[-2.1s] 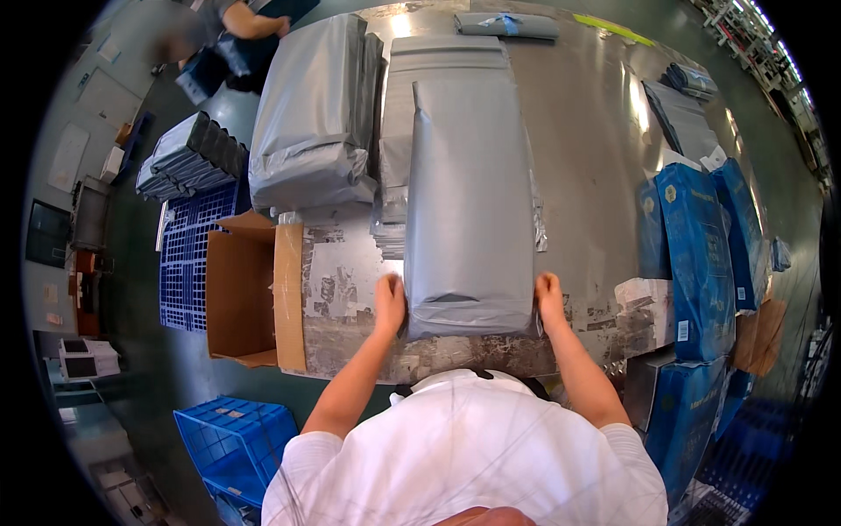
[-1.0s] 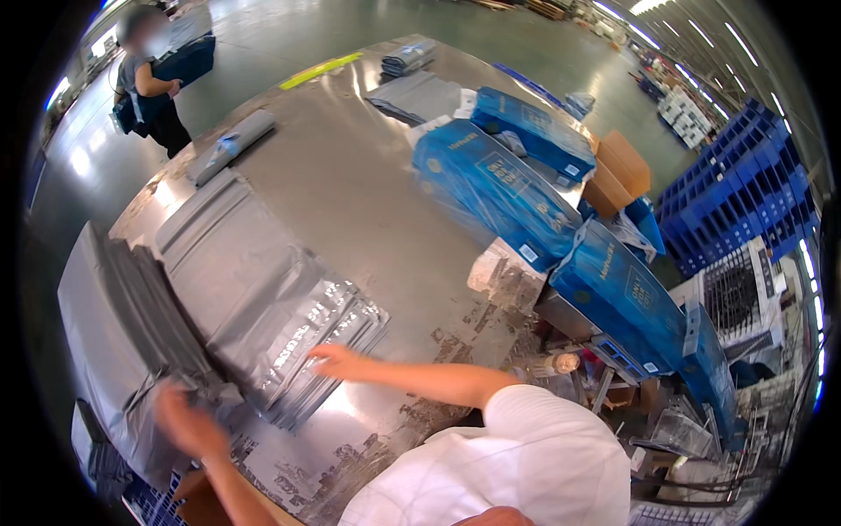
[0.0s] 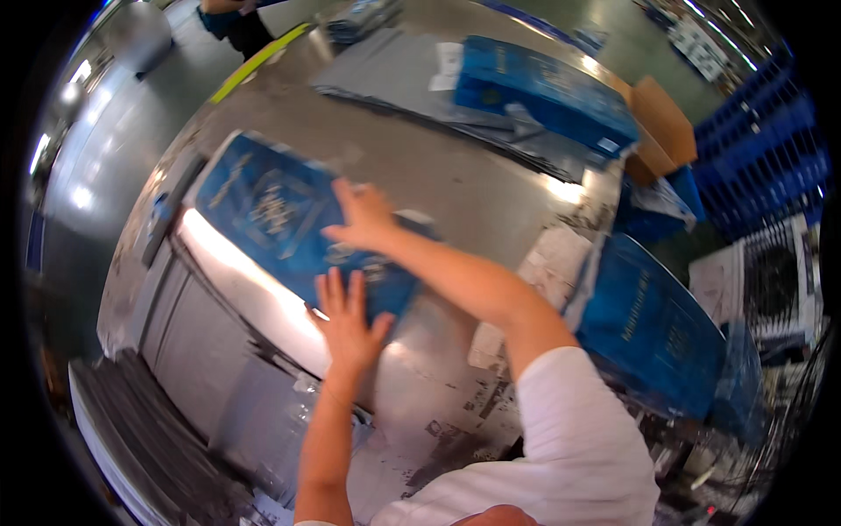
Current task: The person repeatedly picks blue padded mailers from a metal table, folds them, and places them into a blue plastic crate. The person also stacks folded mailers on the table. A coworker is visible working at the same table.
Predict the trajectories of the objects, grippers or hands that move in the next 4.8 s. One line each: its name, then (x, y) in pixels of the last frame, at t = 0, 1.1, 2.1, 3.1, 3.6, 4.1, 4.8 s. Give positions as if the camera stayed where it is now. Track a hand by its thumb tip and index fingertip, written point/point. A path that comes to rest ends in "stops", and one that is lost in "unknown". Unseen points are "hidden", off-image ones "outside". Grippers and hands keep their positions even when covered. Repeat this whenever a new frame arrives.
blue printed plastic pack: (302, 226) (254, 257) stops
blue printed plastic pack: (650, 329) (453, 353) outside outside hidden hidden hidden
blue printed plastic pack: (738, 381) (738, 381) (738, 381) (738, 381) hidden hidden (562, 263)
left hand: (385, 315)/(358, 278) (369, 437)/(314, 359) outside/(205, 518) outside/(264, 515) outside unknown
right hand: (334, 232)/(344, 184) (600, 334)/(571, 286) (236, 506)/(227, 497) (361, 505)/(342, 502) unknown

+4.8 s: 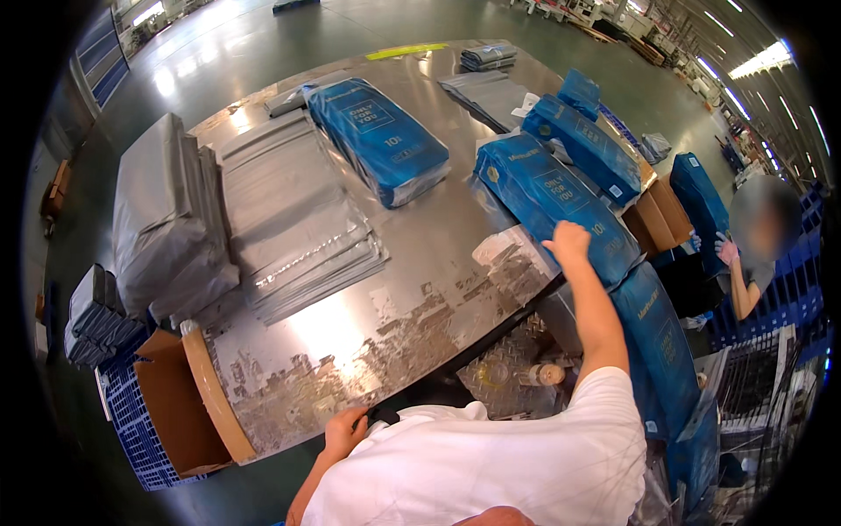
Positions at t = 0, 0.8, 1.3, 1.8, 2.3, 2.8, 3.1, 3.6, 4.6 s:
blue printed plastic pack: (555, 204) (492, 192) (499, 154) (383, 138) (301, 267) (311, 263) (321, 263) (315, 261) (258, 336)
left hand: (365, 420)/(365, 411) (427, 220)/(437, 227) (449, 160)/(462, 172) (316, 195)/(345, 195) (270, 298)/(280, 279) (275, 290)/(294, 287) (278, 294)/(298, 289) (279, 307)/(289, 289) (320, 429)/(274, 364)
right hand: (548, 243)/(565, 234) (540, 245)/(535, 247) (563, 189)/(541, 188) (512, 183)/(489, 163) (440, 284)/(428, 280) (384, 316)/(366, 330) (393, 332)/(373, 340) (398, 337)/(381, 354) (379, 354)/(364, 346)

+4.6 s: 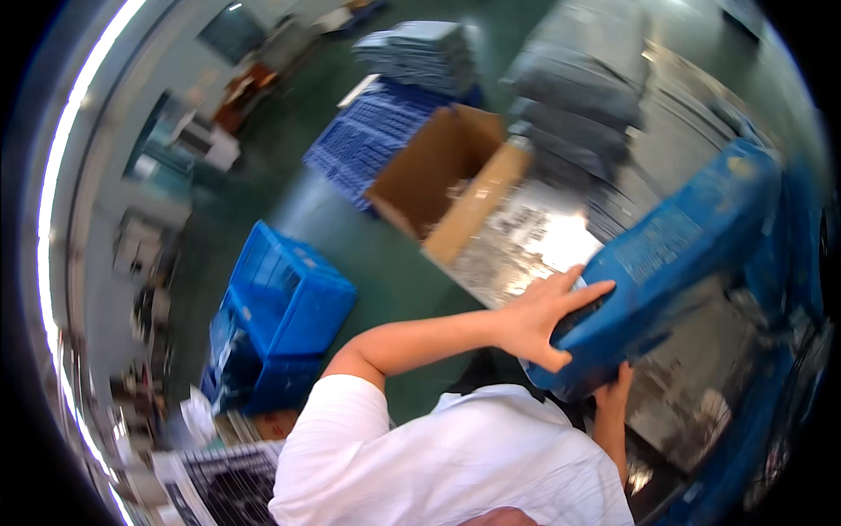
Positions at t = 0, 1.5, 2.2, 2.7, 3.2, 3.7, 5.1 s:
blue printed plastic pack: hidden (773, 434) (720, 388) (815, 335) (739, 259) (701, 245) hidden
left hand: (562, 356)/(606, 281) (583, 369)/(593, 365) (674, 368)/(684, 348) (704, 270)/(716, 272) (650, 193)/(661, 217) (647, 277)/(650, 223) (540, 339)/(548, 336)
right hand: (622, 362)/(618, 341) (725, 477)/(724, 483) (642, 454)/(642, 441) (742, 415)/(754, 391) (752, 313)/(739, 282) (681, 340)/(663, 324) (699, 411)/(703, 419)

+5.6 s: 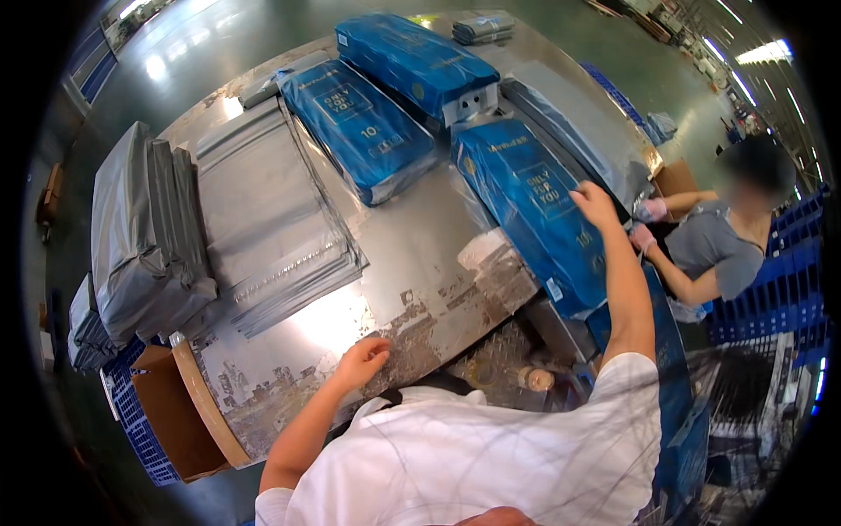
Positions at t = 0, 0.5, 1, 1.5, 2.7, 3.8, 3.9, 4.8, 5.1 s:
blue printed plastic pack: (532, 210) (526, 219) (519, 236) (196, 421) (255, 354) hidden hidden hidden hidden
blue printed plastic pack: (664, 348) (664, 348) (664, 348) (664, 348) (664, 348) (664, 348) (664, 348) (545, 219) (524, 215)
left hand: (386, 355)/(389, 345) (485, 277)/(472, 277) (439, 235)/(475, 238) (234, 296)/(266, 277) (271, 352)/(264, 323) outside (300, 465)/(303, 467) (441, 317)/(443, 323) (497, 268)/(478, 261)
right hand: (573, 193)/(578, 195) (595, 231)/(600, 249) (607, 248)/(602, 210) (381, 382)/(366, 252) (360, 310)/(338, 312) (315, 425)/(303, 413) (359, 358)/(358, 346) (617, 234)/(625, 248) (572, 252)/(585, 274)

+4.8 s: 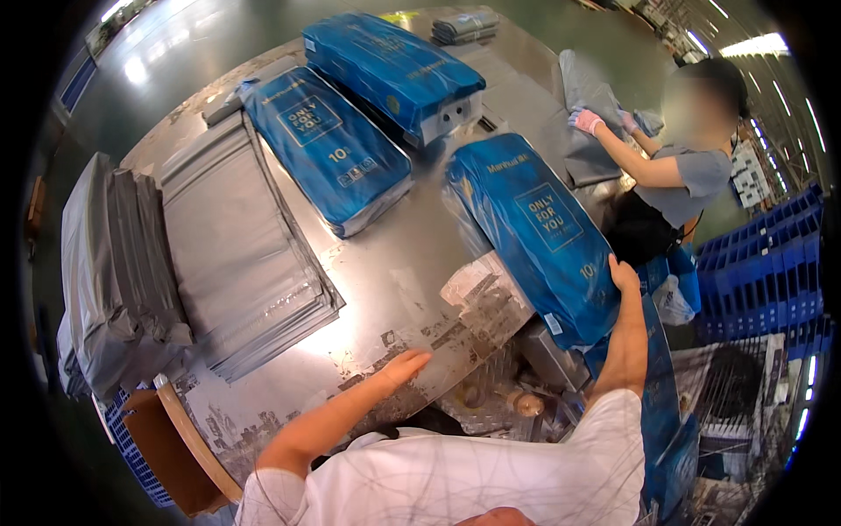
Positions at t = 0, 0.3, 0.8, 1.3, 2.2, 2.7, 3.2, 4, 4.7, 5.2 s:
blue printed plastic pack: (535, 237) (516, 242) (467, 421) outside hidden hidden hidden hidden hidden hidden
blue printed plastic pack: hidden (675, 473) (675, 473) (675, 473) (675, 473) (675, 473) (675, 473) (675, 473) (642, 375) (638, 359)
left hand: (427, 355)/(429, 357) (485, 303)/(464, 290) (385, 321)/(431, 319) (356, 403)/(389, 386) (321, 431)/(349, 417) (224, 501)/(223, 488) outside (336, 434)/(333, 431) (328, 422)/(325, 420) (327, 420)/(327, 416)
right hand: (611, 254)/(619, 267) (566, 283)/(578, 302) (559, 427)/(578, 373) (528, 513)/(521, 493) outside unknown

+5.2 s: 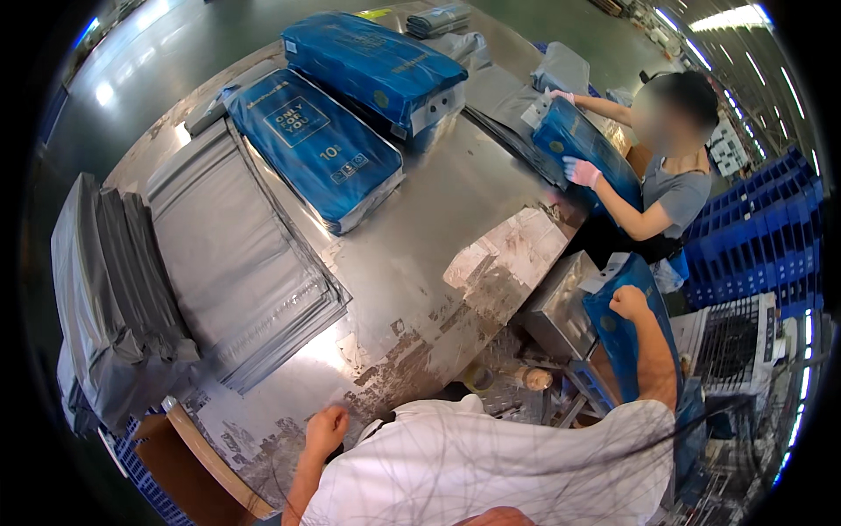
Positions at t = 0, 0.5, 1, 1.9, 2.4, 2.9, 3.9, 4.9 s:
blue printed plastic pack: (633, 326) (627, 317) (617, 282) (492, 260) (497, 352) (529, 496) outside (655, 472)
left hand: (345, 418)/(344, 415) (342, 425)/(342, 423) (382, 389)/(382, 383) (409, 337)/(411, 325) (393, 339)/(409, 319) (389, 388)/(368, 314) (381, 359)/(390, 362) (384, 329)/(419, 314)
right hand: (616, 304)/(620, 306) (600, 298)/(615, 294) (587, 230)/(592, 235) (532, 268)/(506, 278) (547, 290)/(520, 275) (548, 388)/(568, 373) (535, 391)/(535, 384) (652, 404)/(631, 411)

